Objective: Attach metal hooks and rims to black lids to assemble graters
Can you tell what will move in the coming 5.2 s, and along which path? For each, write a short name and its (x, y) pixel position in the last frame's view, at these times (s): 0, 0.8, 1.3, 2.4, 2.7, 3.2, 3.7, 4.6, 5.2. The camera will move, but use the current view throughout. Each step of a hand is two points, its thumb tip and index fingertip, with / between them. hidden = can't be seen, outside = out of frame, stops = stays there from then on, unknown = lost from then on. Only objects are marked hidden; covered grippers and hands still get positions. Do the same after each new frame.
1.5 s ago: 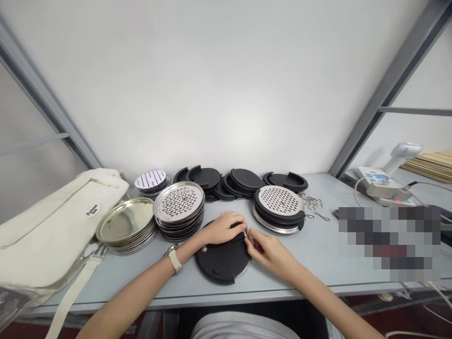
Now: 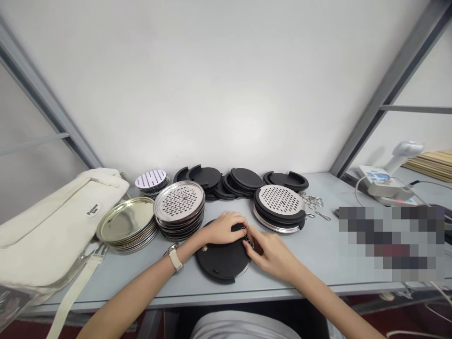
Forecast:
left hand: (246, 231)/(247, 232) (245, 222)/(246, 230) (247, 223)/(246, 230) (245, 225)/(246, 232) (245, 222)/(246, 231) (248, 226)/(246, 232) (248, 229)/(247, 232) stops
right hand: (247, 243)/(245, 240) (249, 235)/(244, 235) (249, 234)/(247, 242) (247, 240)/(251, 249) (247, 237)/(249, 244) (246, 240)/(250, 248) stops

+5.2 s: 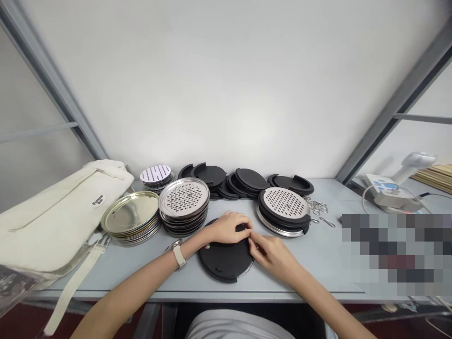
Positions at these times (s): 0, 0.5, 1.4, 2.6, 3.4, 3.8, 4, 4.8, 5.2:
small metal hook: (250, 234) (250, 233) (250, 233) (249, 233) (258, 225) (254, 225) (257, 222) (256, 225) (251, 227)
left hand: (251, 232)/(251, 233) (250, 232)/(252, 233) (251, 228)/(251, 230) (251, 226)/(248, 230) (253, 225)/(255, 226) (252, 223)/(252, 225) (252, 226)/(256, 223) (248, 223)/(257, 225) (245, 226)/(252, 226)
right hand: (251, 242)/(251, 249) (251, 242)/(251, 249) (251, 240)/(251, 247) (252, 237)/(256, 243) (259, 228)/(263, 221) (257, 229)/(258, 233) (258, 228)/(259, 220) (257, 230)/(256, 226) (255, 231)/(259, 242)

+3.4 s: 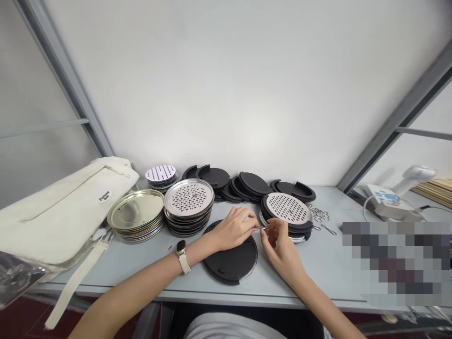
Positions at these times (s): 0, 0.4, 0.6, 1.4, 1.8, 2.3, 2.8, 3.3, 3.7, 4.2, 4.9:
small metal hook: (261, 228) (257, 228) (260, 225) (259, 229) (254, 230) (255, 234) (255, 234) (256, 233) (256, 232) (256, 231) (253, 234)
left hand: (256, 228)/(258, 229) (255, 226)/(255, 228) (256, 229)/(259, 226) (252, 226)/(260, 228) (249, 228)/(255, 229) (241, 292)/(252, 247) (249, 293)/(251, 246) (251, 291)/(251, 246) (250, 289)/(250, 244) (242, 279)/(248, 241) (238, 291)/(252, 253)
right hand: (262, 232)/(266, 225) (260, 232)/(261, 236) (261, 232)/(262, 224) (260, 233)/(259, 229) (258, 234)/(262, 245) (258, 235)/(258, 244) (258, 234)/(261, 246) (258, 235)/(262, 248) (257, 238)/(264, 250) (258, 235)/(264, 245) (257, 236)/(260, 246)

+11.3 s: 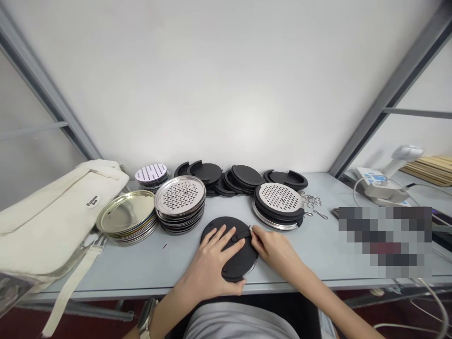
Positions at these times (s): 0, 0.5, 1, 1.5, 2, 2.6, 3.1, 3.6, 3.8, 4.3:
small metal hook: (251, 229) (261, 222) (255, 226) (249, 232) (251, 231) (248, 227) stops
left hand: (236, 281)/(246, 241) (234, 267)/(241, 232) (234, 278)/(246, 244) (236, 292)/(248, 251) (236, 294)/(248, 249) (236, 283)/(244, 241) (233, 280)/(243, 239) stops
right hand: (253, 233)/(256, 240) (260, 231)/(269, 245) (255, 227)/(260, 238) (251, 229)/(259, 242) (252, 231)/(263, 244) (250, 230)/(257, 243) stops

